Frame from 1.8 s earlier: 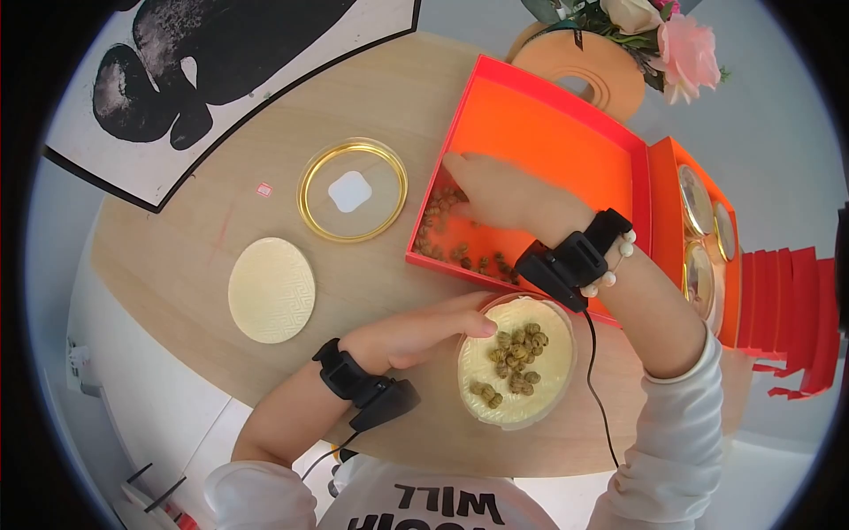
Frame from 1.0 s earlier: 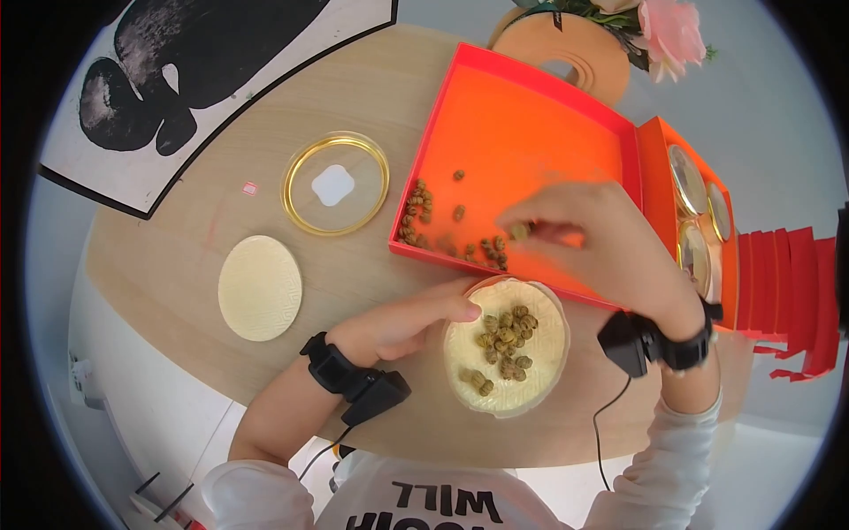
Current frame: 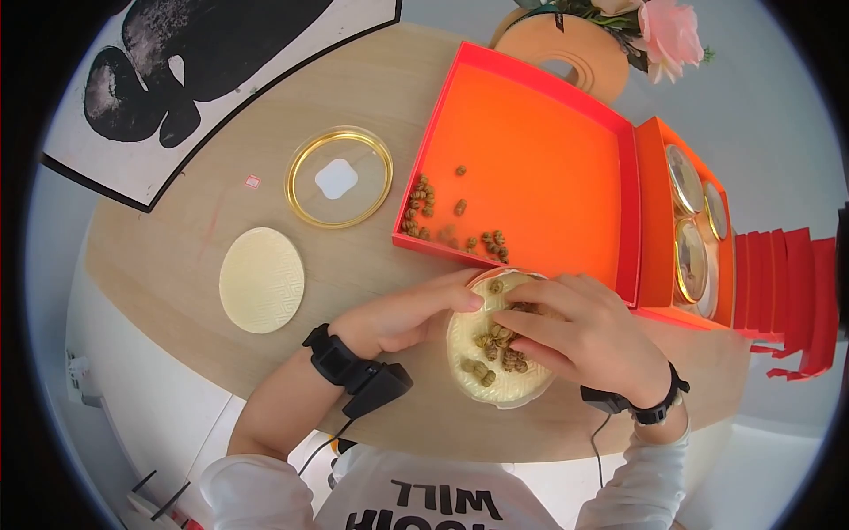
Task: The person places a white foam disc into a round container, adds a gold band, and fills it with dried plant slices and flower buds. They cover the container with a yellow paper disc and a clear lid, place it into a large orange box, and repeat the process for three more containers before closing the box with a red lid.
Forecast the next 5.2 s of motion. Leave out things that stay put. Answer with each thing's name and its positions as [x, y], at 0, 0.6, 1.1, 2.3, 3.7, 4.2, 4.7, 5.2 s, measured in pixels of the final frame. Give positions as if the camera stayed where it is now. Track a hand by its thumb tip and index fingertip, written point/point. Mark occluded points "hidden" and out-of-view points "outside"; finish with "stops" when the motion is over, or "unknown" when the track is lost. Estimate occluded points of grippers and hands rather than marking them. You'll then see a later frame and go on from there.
handful of dried flower buds: [495, 244] [495, 244] [495, 244] [495, 240] [536, 292] [537, 301] hidden hidden
right hand: [533, 342]/[516, 321] [535, 360]/[518, 338] [537, 342]/[527, 323] [498, 252]/[475, 228] [540, 305]/[530, 285] [536, 312]/[531, 289] [569, 295]/[564, 271] [480, 194]/[457, 166]

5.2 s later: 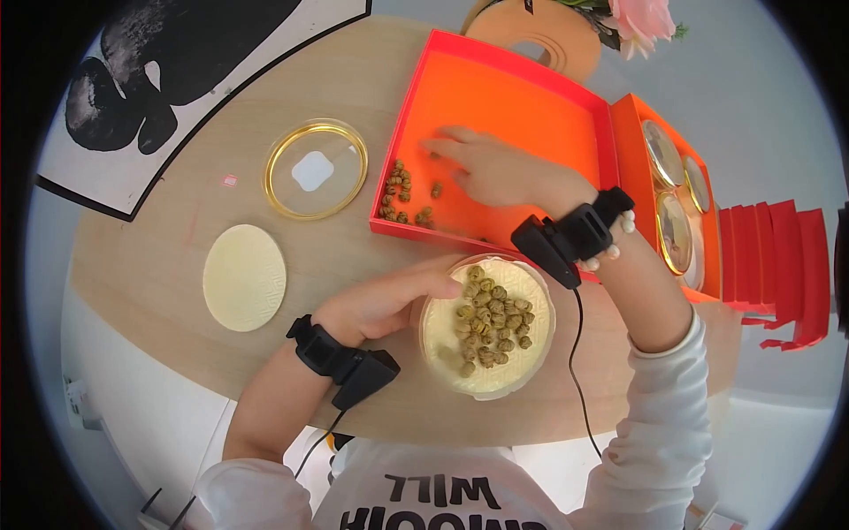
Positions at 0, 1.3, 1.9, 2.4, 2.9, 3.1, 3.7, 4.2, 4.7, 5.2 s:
pinch of dried flower buds: hidden [467, 228] [498, 204] [510, 284] hidden hidden hidden hidden hidden hidden
pinch of dried flower buds: hidden hidden hidden hidden hidden hidden [412, 204] [413, 218] [429, 224] [488, 217]
left hand: [460, 284]/[488, 265] [460, 282]/[488, 257] [461, 279]/[488, 255] [460, 278]/[490, 255] [459, 279]/[486, 255] [459, 279]/[487, 258] [464, 303]/[491, 274] [465, 297]/[493, 269] [463, 293]/[489, 266] [462, 281]/[490, 257]
right hand: [455, 175]/[431, 150] [475, 240]/[465, 230] [507, 225]/[494, 210] [532, 286]/[516, 271] [515, 238]/[508, 229] [477, 226]/[470, 217] [421, 220]/[401, 200] [428, 227]/[425, 221] [450, 232]/[443, 225] [505, 228]/[491, 213]

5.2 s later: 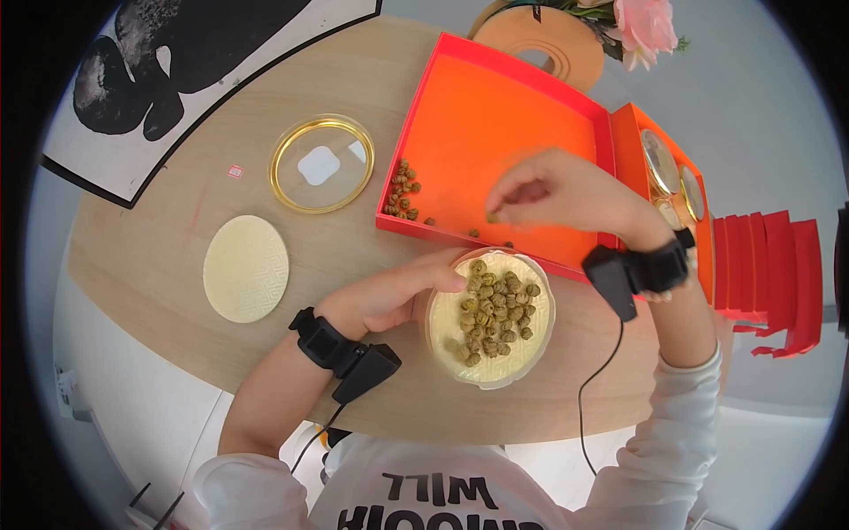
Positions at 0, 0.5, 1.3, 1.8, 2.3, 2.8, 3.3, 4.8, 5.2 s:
round clear container with pale yellow liner: [491, 318] [489, 325] [491, 313] [490, 317] [490, 317] [489, 317] hidden [488, 335] [489, 331]
pinch of dried flower buds: hidden hidden [396, 199] [443, 224] [498, 226] [506, 280] [496, 275] hidden hidden
handful of dried flower buds: hidden hidden hidden hidden [406, 179] [406, 179] [406, 179] [402, 212] [416, 212]
left hand: [468, 277]/[493, 255] [468, 282]/[491, 262] [461, 270]/[478, 275] [468, 274]/[491, 256] stops
right hand: [510, 227]/[496, 212] [527, 219]/[516, 208] [398, 216]/[412, 212] [454, 230]/[453, 232] [508, 233]/[500, 227] [513, 288]/[504, 271] [521, 299]/[505, 280] [418, 225]/[415, 218] [422, 225]/[425, 220]

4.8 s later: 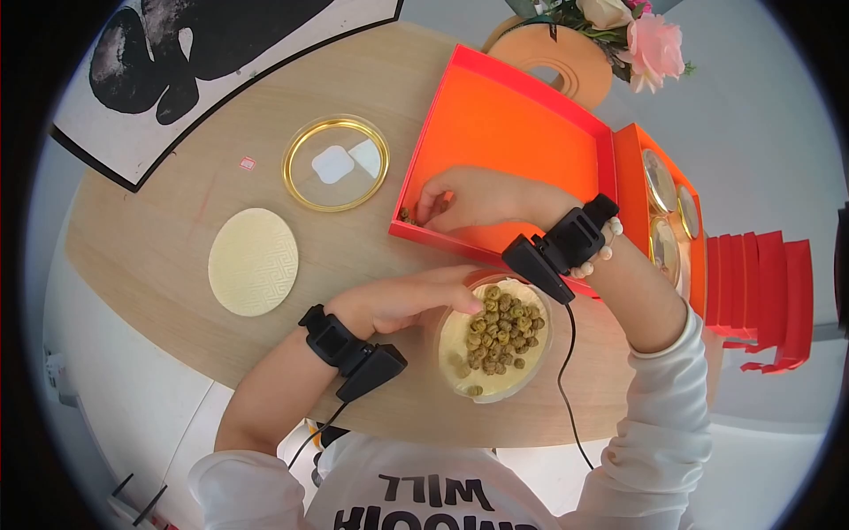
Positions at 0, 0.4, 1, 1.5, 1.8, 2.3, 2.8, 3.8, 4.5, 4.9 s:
round clear container with pale yellow liner: [495, 338] [496, 334] [494, 332] [497, 324] stops
handful of dried flower buds: [418, 216] [430, 217] [433, 220] [544, 259] [546, 278] [531, 289] [520, 299] hidden hidden hidden
left hand: [484, 308]/[508, 282] [481, 302]/[504, 280] [482, 296]/[501, 275] [482, 282]/[502, 263] [482, 278]/[504, 262] [477, 277]/[499, 259] [476, 279]/[496, 259] [478, 275]/[498, 260] stops
right hand: [431, 229]/[426, 223] [435, 230]/[436, 225] [439, 225]/[436, 221] [544, 274]/[532, 256] [535, 288]/[529, 266] [526, 298]/[515, 268] [524, 307]/[512, 283] [536, 336]/[533, 325] [527, 346]/[520, 338] [524, 372]/[517, 355]

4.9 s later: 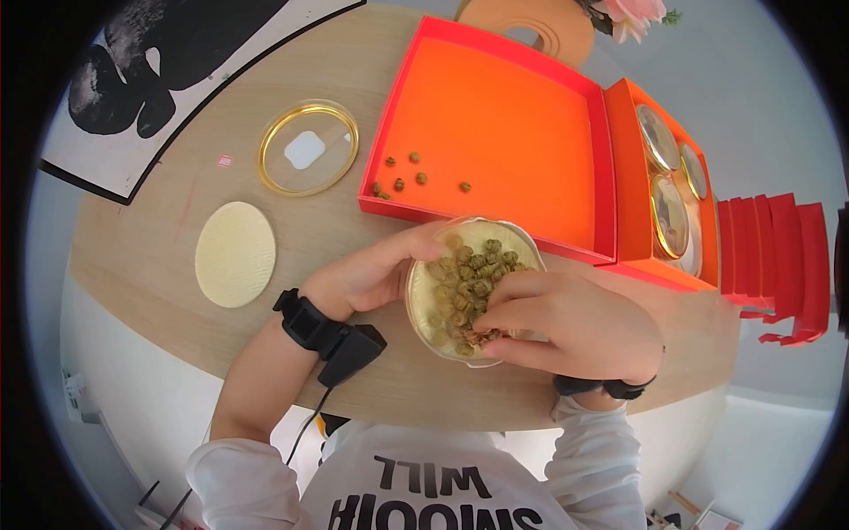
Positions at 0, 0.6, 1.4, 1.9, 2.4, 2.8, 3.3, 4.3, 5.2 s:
round clear container with pale yellow liner: [474, 291] [471, 318] [468, 324] [471, 319] [474, 315] [473, 305] [472, 302] [468, 329] [468, 328]
handful of dried flower buds: [397, 179] [397, 179] [383, 180] [383, 185] [393, 197] [442, 169] [480, 263] hidden hidden
left hand: [441, 239]/[475, 228] [453, 268]/[486, 256] [451, 285]/[487, 262] unknown
right hand: [499, 351]/[492, 331] [486, 195]/[479, 187] [386, 177]/[389, 166] [376, 192]/[383, 189] [397, 210]/[395, 208] [442, 183]/[434, 180] [488, 277]/[472, 256] [469, 199]/[449, 182] [404, 206]/[392, 207]

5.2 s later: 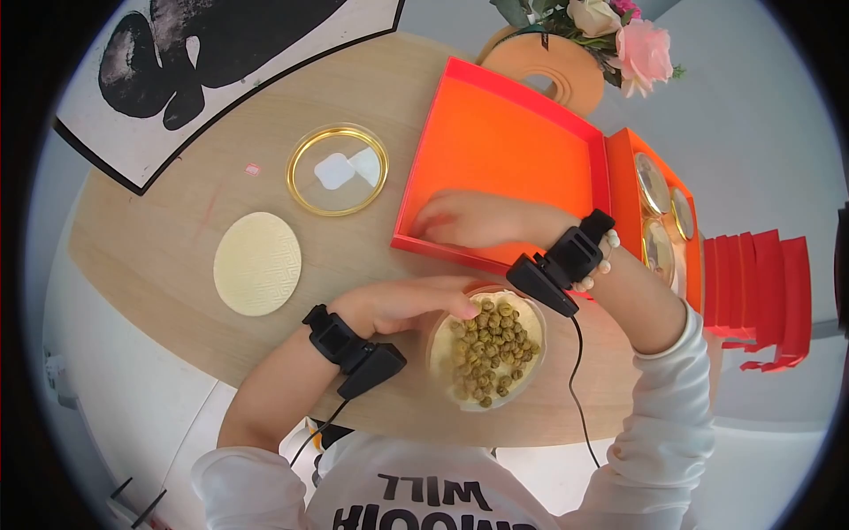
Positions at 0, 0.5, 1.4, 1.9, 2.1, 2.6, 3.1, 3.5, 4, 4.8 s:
pinch of dried flower buds: hidden hidden [469, 254] [474, 257] [477, 258] [532, 296] hidden hidden hidden hidden
left hand: [479, 314]/[499, 292] [479, 314]/[502, 291] [475, 301]/[492, 283] [475, 303]/[493, 284] [475, 301]/[492, 283] [478, 296]/[499, 282] [478, 298]/[499, 285] [474, 316]/[499, 298] [475, 324]/[499, 301] [474, 307]/[500, 289]
right hand: [432, 236]/[418, 236] [422, 241]/[428, 244] [470, 256]/[470, 260] [463, 255]/[469, 261] [476, 260]/[478, 267] [533, 312]/[522, 300] [577, 254]/[572, 252] [486, 254]/[489, 255] [416, 243]/[413, 230] [440, 251]/[439, 253]

